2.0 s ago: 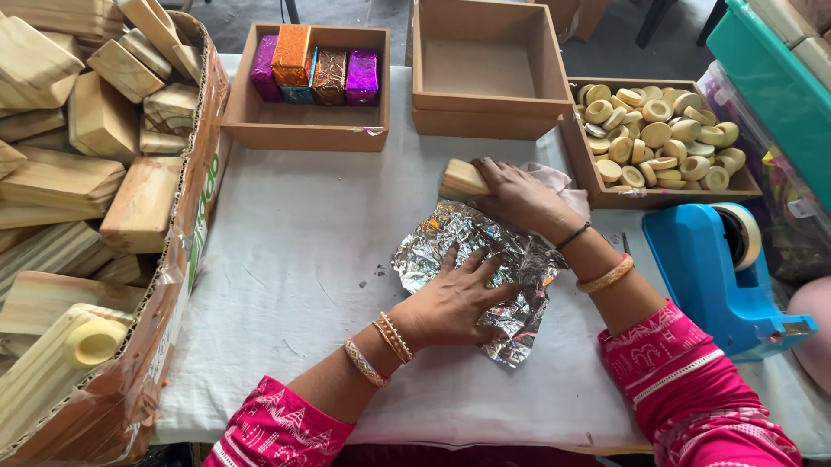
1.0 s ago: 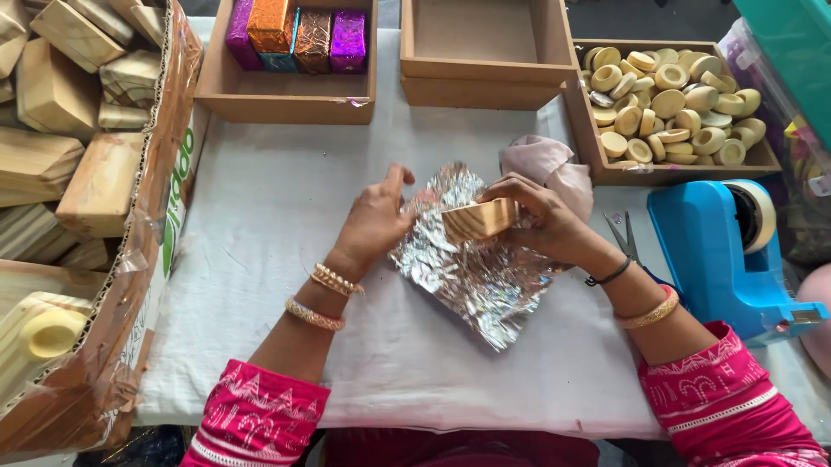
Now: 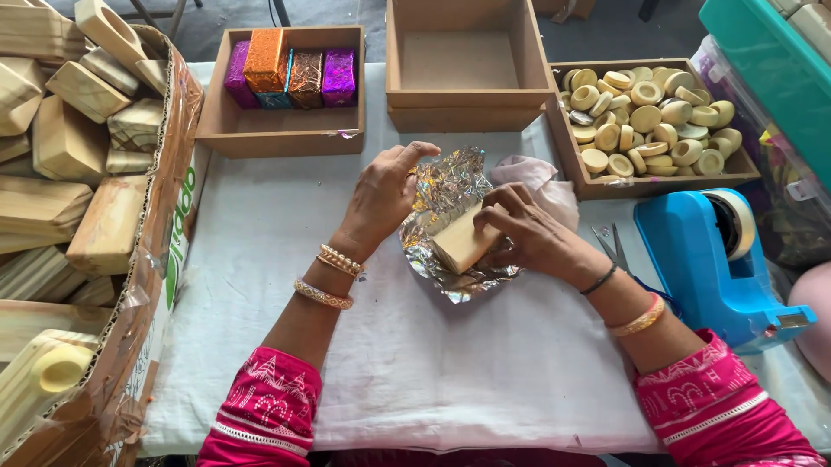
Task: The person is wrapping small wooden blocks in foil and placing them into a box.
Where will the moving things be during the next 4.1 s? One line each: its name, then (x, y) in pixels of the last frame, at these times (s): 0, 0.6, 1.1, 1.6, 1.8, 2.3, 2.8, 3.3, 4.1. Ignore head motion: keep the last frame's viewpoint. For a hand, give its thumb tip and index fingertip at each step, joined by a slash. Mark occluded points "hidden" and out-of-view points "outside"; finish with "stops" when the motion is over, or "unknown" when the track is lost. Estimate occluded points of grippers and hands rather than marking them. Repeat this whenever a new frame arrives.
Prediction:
small wooden block: (466, 239) (454, 241) (443, 244) (443, 240) hidden hidden hidden hidden hidden
blue and silver foil sheet: (454, 221) (491, 247) (476, 243) (475, 250) (475, 248) (479, 248) (474, 248) (478, 247) (474, 240)
left hand: (413, 178)/(434, 150) (479, 244)/(500, 223) (497, 288)/(511, 260) (442, 241)/(441, 221) (434, 242)/(435, 239) (439, 243)/(439, 241) (444, 248)/(443, 247) (470, 293)/(451, 249) (449, 267)/(450, 242)
right hand: (487, 262)/(478, 227) (497, 221)/(504, 185) (516, 248)/(512, 236) (510, 260)/(512, 243) (504, 265)/(509, 239) (514, 254)/(505, 241) (484, 276)/(460, 255) (500, 266)/(475, 247) (502, 266)/(480, 220)

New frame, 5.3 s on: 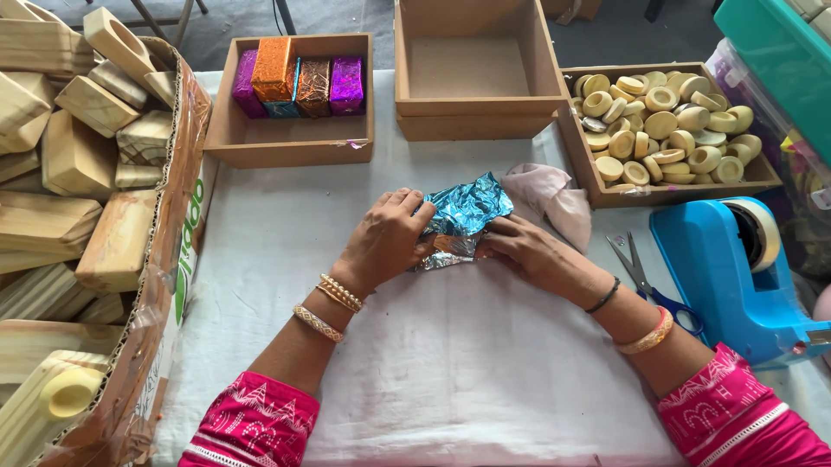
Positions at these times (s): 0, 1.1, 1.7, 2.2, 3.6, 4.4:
blue and silver foil sheet: (460, 218) (463, 215) (459, 219) (443, 228) stops
left hand: (432, 236)/(427, 212) (425, 239)/(424, 215) (420, 242)/(423, 207) (408, 210)/(412, 195) (423, 220)/(424, 212) (426, 218)/(432, 194)
right hand: (486, 258)/(478, 250) (507, 217)/(495, 205) (482, 199)/(473, 189) (448, 223)/(438, 204) (441, 230)/(428, 196) (439, 227)/(435, 200)

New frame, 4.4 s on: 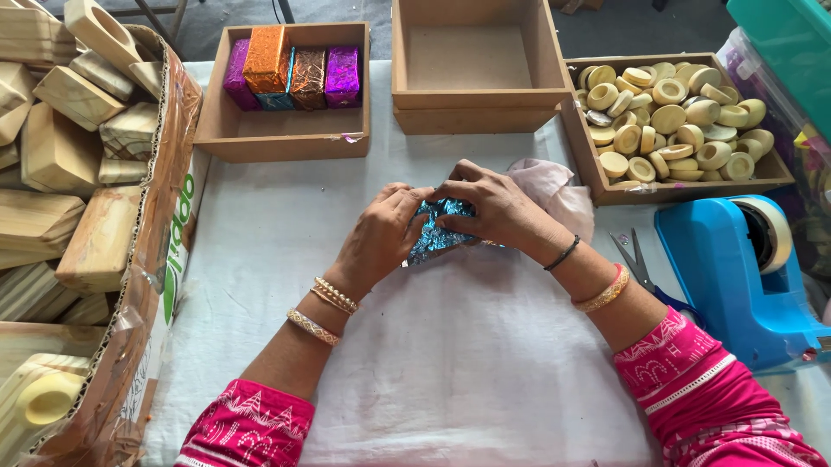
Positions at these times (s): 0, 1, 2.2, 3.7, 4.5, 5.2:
blue and silver foil sheet: (443, 223) (453, 217) (459, 214) stops
left hand: (425, 215)/(431, 190) (427, 217)/(426, 204) (421, 214)/(420, 211) (414, 214)/(415, 206) stops
right hand: (438, 225)/(434, 196) (457, 195)/(450, 183) (759, 265)/(766, 258) (814, 332)/(828, 336) (816, 353)/(796, 354) (823, 336)/(812, 342)

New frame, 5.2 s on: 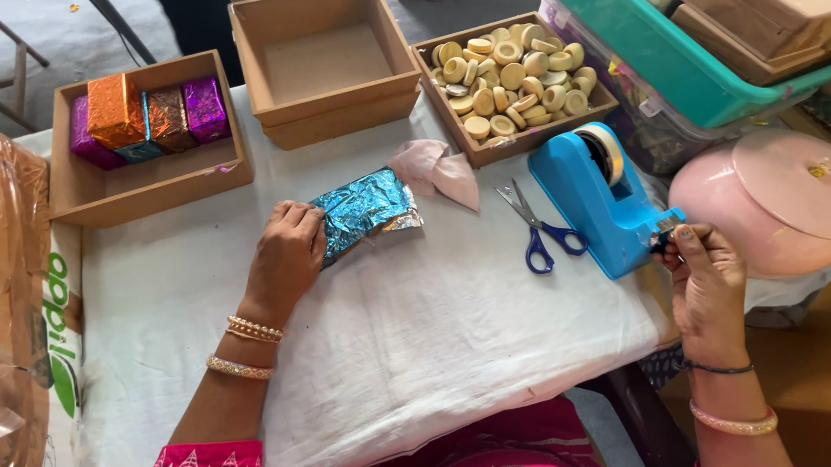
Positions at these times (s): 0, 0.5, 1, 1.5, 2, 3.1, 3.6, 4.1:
piece of clear tape: (667, 232) (671, 241) (391, 161) (333, 196) hidden hidden hidden hidden
left hand: (322, 223)/(322, 211) (321, 221)/(321, 210) (330, 226)/(329, 211) (331, 228)/(328, 221) (330, 226)/(330, 219) (329, 218)/(321, 194) (359, 242)/(344, 211) (365, 224)/(355, 213)
right hand: (685, 233)/(679, 240) (668, 245)/(670, 261) (392, 195)/(399, 183) (329, 194)/(339, 188) (331, 198)/(342, 190) (384, 186)/(383, 176) (399, 238)/(404, 223) (404, 245)/(389, 235)

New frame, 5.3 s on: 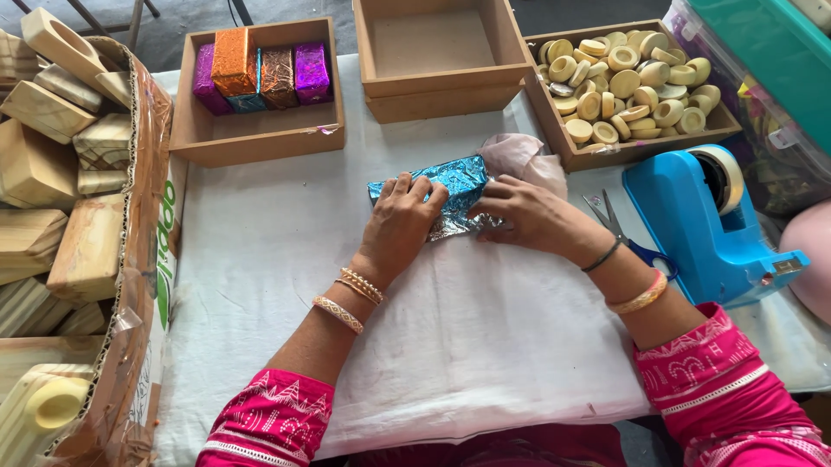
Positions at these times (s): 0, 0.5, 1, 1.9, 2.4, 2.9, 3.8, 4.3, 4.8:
left hand: (428, 206)/(439, 190) (428, 207)/(438, 190) (430, 208)/(439, 189) (431, 214)/(442, 193) (422, 215)/(427, 189) (415, 223)/(428, 196) (440, 249)/(419, 219) (430, 230)/(416, 223) (438, 232)/(430, 213)
right hand: (480, 234)/(472, 217) (473, 240)/(470, 219) (477, 235)/(476, 219) (466, 205)/(438, 159) (470, 204)/(455, 169) (473, 199)/(453, 179) (485, 231)/(476, 209) (476, 232)/(471, 210) (474, 211)/(475, 201)

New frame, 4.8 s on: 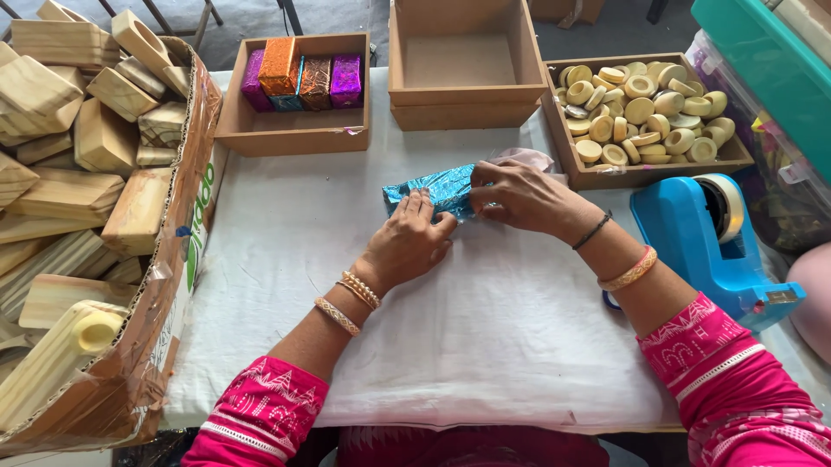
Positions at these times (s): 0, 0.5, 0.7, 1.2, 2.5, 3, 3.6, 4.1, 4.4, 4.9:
left hand: (444, 235)/(437, 217) (432, 213)/(430, 210) (430, 212)/(430, 209) (430, 212)/(430, 207) (431, 205)/(424, 202) (431, 217)/(423, 194) (434, 219)/(437, 212) (437, 215)/(442, 203) (436, 217)/(445, 202) (447, 203)/(430, 163)
right hand: (478, 217)/(479, 208) (467, 181)/(477, 175) (467, 184)/(477, 177) (477, 198)/(480, 191) (474, 189)/(476, 183) (477, 194)/(471, 188) (476, 197)/(478, 189) (468, 199)/(474, 188) (459, 202)/(459, 171) (462, 208)/(457, 175)

